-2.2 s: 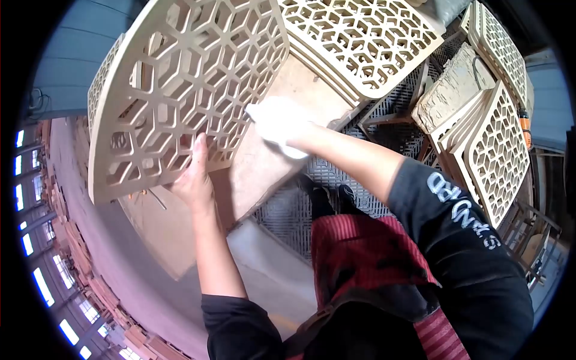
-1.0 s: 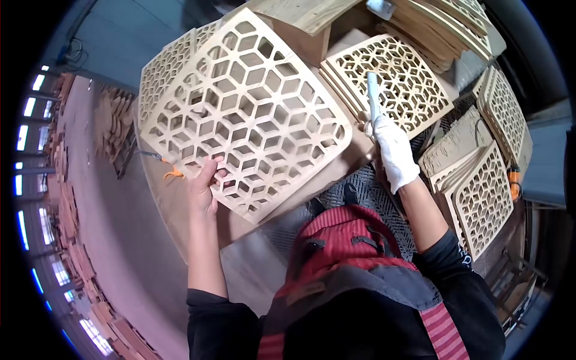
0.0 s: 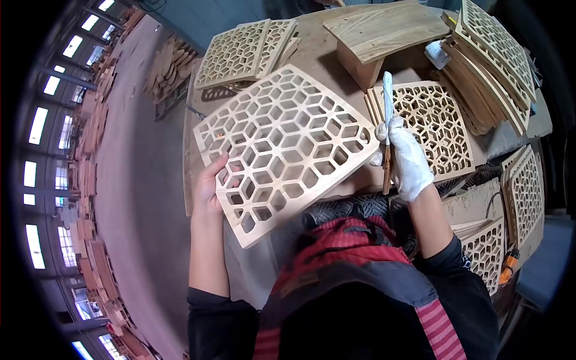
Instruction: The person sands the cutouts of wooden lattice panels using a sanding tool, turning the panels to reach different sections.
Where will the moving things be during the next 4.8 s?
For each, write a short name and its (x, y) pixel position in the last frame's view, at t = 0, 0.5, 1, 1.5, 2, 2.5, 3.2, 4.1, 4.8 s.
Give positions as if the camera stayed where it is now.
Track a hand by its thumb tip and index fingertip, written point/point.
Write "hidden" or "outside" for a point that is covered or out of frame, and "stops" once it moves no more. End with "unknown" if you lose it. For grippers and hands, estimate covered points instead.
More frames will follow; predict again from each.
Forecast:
wooden lattice panel: (281, 151) (269, 164) (250, 164) (246, 159) (268, 177) (276, 184) (256, 174) (260, 136) (268, 150)
pale blue sanding stick: (388, 126) (374, 143) (365, 151) (364, 152) (382, 144) (373, 142) (328, 116) (321, 134) (296, 131)
left hand: (225, 153)/(237, 154) (222, 160)/(236, 157) (203, 164)/(221, 165) (202, 176)/(210, 169) (221, 176)/(233, 169) (229, 183)/(252, 177) (207, 186)/(229, 183) (263, 101)/(247, 98) (272, 133)/(268, 110)
right hand: (396, 116)/(382, 132) (383, 132)/(368, 145) (373, 142)/(359, 155) (376, 145)/(360, 161) (390, 144)/(361, 145) (386, 143)/(366, 166) (329, 112)/(319, 128) (323, 139)/(322, 156) (290, 126)/(292, 141)

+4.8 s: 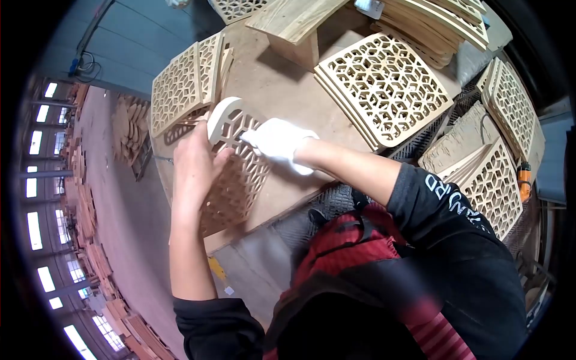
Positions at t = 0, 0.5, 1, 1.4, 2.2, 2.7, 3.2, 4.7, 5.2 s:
pale blue sanding stick: (252, 139) (251, 143) (251, 140) (301, 160) (266, 135) (248, 137) (240, 130) (235, 124) (248, 129)
left hand: (228, 152)/(214, 132) (224, 148)/(212, 129) (230, 151)/(217, 133) (216, 141)/(208, 124) (223, 148)/(211, 132) (222, 148)/(208, 129) (226, 150)/(212, 132) (222, 147)/(205, 136) (220, 145)/(202, 134)
right hand: (243, 137)/(254, 151) (246, 140)/(258, 164) (245, 138)/(252, 152) (301, 160)/(315, 173) (271, 134)/(279, 133) (253, 144)/(256, 144) (250, 139)/(248, 137) (247, 141)/(251, 134) (263, 145)/(266, 135)

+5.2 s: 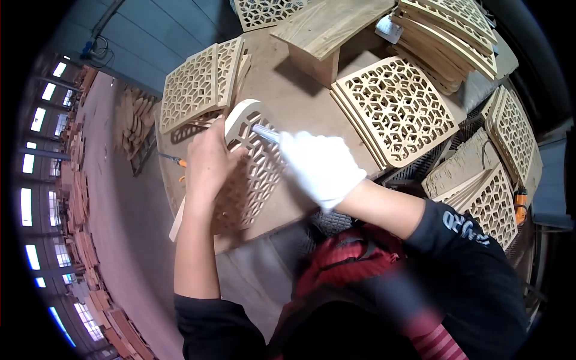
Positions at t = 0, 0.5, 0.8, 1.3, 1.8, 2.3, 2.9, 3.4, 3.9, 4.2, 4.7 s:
pale blue sanding stick: (275, 138) (307, 164) (280, 148) (277, 145) (264, 138) (284, 147) (325, 173) (307, 176) (261, 161) (244, 162) (248, 162)
left hand: (242, 150)/(225, 136) (237, 146)/(224, 131) (241, 149)/(227, 133) (243, 150)/(229, 129) (245, 150)/(231, 135) (246, 149)/(232, 132) (214, 165)/(203, 157) (214, 181)/(198, 168) (222, 188)/(200, 179) (221, 184)/(198, 180) (220, 183)/(198, 180)
right hand: (288, 155)/(293, 146) (313, 170)/(317, 165) (289, 154)/(295, 147) (273, 142)/(279, 143) (259, 134)/(271, 138) (290, 153)/(285, 148) (332, 182)/(335, 177) (317, 182)/(313, 170) (273, 170)/(274, 162) (253, 175)/(250, 167) (259, 173)/(256, 166)

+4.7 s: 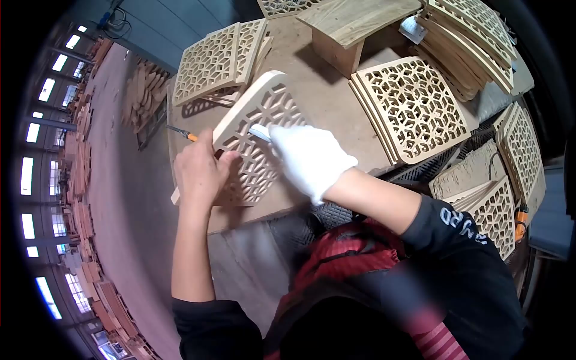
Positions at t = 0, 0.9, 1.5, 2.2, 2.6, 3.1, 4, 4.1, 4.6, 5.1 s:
wooden lattice panel: (249, 147) (250, 143) (258, 140) (260, 141) (265, 141) (260, 140) (308, 136) (313, 138) (319, 141) (319, 139)
pale blue sanding stick: (265, 134) (247, 124) (292, 174) (336, 147) (302, 126) (300, 130) (399, 107) (412, 105) (418, 99) (409, 100)
left hand: (233, 154)/(210, 149) (236, 155)/(210, 149) (231, 151)/(209, 146) (234, 152)/(216, 142) (240, 158)/(217, 148) (236, 157)/(213, 150) (209, 122)/(222, 131) (213, 121)/(226, 133) (214, 131)/(234, 142) (205, 128)/(231, 135)
right hand: (276, 146)/(274, 139) (256, 145)/(257, 141) (309, 185)/(304, 176) (345, 158)/(345, 152) (305, 132)/(302, 130) (304, 138)/(302, 134) (400, 123)/(390, 119) (411, 112)/(397, 111) (414, 105)/(404, 101) (405, 105)/(394, 104)

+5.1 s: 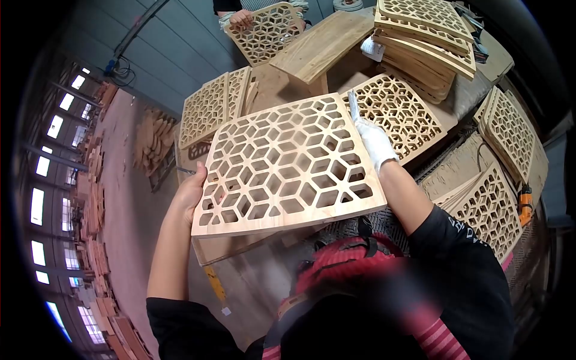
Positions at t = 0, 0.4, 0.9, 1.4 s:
pale blue sanding stick: (356, 115) (356, 107) (351, 100) (347, 101)
left hand: (201, 162)/(221, 167) (206, 165)/(227, 170) (207, 167)/(227, 173) (206, 181)/(224, 180)

